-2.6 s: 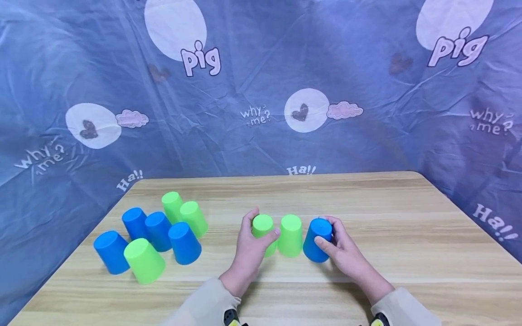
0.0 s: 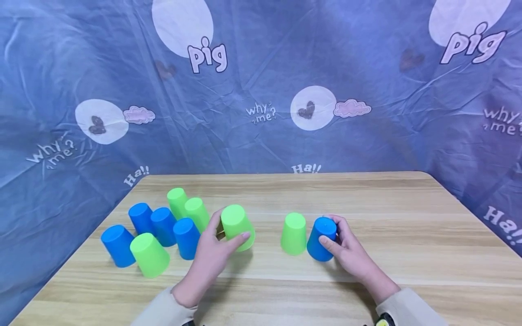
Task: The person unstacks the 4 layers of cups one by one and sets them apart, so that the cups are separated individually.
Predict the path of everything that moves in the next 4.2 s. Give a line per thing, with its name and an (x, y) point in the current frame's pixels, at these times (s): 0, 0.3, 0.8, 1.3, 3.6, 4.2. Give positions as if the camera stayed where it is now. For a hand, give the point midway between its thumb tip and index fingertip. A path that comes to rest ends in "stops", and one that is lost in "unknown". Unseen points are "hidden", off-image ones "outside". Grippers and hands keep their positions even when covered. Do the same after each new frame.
green plastic cup: (238, 226) (225, 223) (192, 220) (140, 218) (85, 261) hidden
left hand: (244, 220) (232, 219) (195, 214) (139, 212) (79, 255) (82, 220)

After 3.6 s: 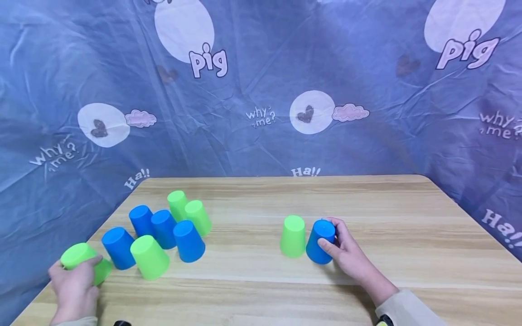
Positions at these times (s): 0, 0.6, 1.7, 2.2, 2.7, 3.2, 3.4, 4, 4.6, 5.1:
green plastic cup: (293, 236) (293, 236) (293, 236) (293, 236) (293, 236) (293, 236) (294, 236) (294, 236) (292, 236) (280, 240)
left hand: (79, 257) (84, 221) (249, 226) (283, 229) (298, 225) (305, 226) (306, 227) (307, 231) (305, 230) (291, 231)

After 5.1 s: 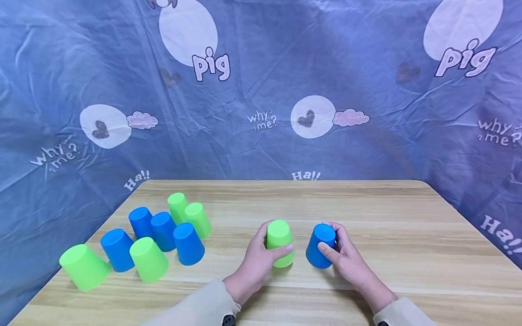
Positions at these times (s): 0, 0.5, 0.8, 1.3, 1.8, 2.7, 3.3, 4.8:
green plastic cup: (281, 243) (252, 243) (229, 250) (182, 258) (96, 269) (108, 285) stops
blue plastic cup: (321, 245) (321, 245) (321, 245) (321, 245) (321, 245) (321, 245) (321, 245) (270, 233)
left hand: (291, 234) (262, 236) (239, 243) (184, 249) (99, 259) (105, 285) (108, 290) (111, 282)
right hand: (327, 235) (327, 235) (326, 235) (327, 233) (327, 233) (326, 234) (328, 234) (274, 223)

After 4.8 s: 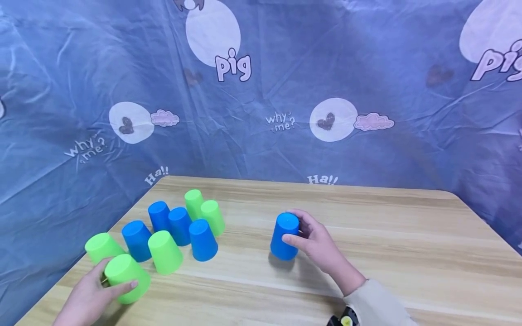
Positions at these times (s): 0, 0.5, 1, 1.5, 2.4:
blue plastic cup: (285, 235) (261, 231) (242, 229) (232, 229) (231, 231)
right hand: (290, 226) (264, 221) (243, 219) (232, 220) (230, 224)

